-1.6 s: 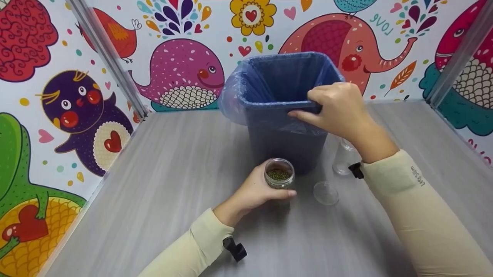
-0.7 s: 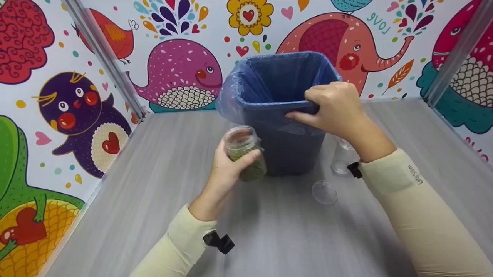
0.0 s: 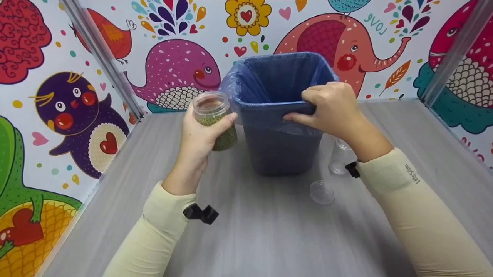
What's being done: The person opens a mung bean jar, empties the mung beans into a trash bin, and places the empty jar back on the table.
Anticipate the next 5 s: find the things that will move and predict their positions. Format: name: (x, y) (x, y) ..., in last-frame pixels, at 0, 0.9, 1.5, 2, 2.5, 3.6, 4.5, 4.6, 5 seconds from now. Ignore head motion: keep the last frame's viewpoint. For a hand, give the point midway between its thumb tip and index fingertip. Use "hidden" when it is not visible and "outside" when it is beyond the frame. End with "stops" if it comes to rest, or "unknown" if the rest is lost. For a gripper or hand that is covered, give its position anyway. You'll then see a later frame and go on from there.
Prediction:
clear plastic jar: (216, 122) (220, 63) (228, 67) stops
left hand: (225, 109) (234, 56) (243, 66) (243, 71) stops

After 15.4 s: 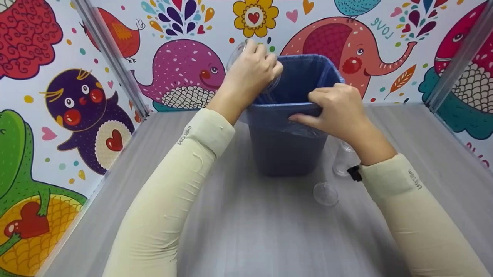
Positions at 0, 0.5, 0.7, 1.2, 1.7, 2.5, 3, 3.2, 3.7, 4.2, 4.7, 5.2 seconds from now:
clear plastic jar: (253, 66) (254, 66) (255, 66) (257, 67) (261, 68) (261, 70) (260, 63) (258, 63) (253, 61) (243, 64) (227, 69) (219, 82)
left hand: (266, 74) (264, 76) (267, 75) (270, 76) (273, 75) (278, 79) (273, 74) (272, 74) (269, 68) (262, 64) (243, 63) (230, 73)

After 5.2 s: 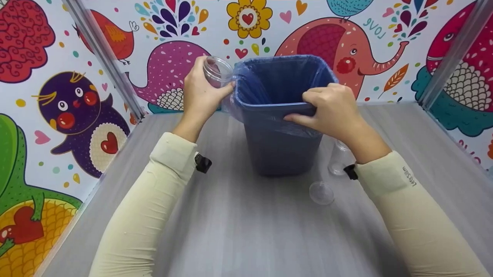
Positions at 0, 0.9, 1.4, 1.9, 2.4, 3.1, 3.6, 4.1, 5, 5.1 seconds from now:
clear plastic jar: (213, 83) (212, 111) (217, 127) (221, 142) (231, 158) (249, 175) (262, 180) (276, 185) stops
left hand: (224, 74) (220, 101) (222, 118) (227, 135) (238, 153) (258, 171) (271, 178) (285, 188) stops

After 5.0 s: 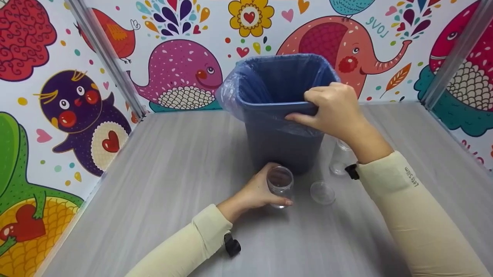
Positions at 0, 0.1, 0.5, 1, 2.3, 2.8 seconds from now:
left hand: (287, 190) (287, 189) (280, 189) (249, 171) (210, 141) unknown

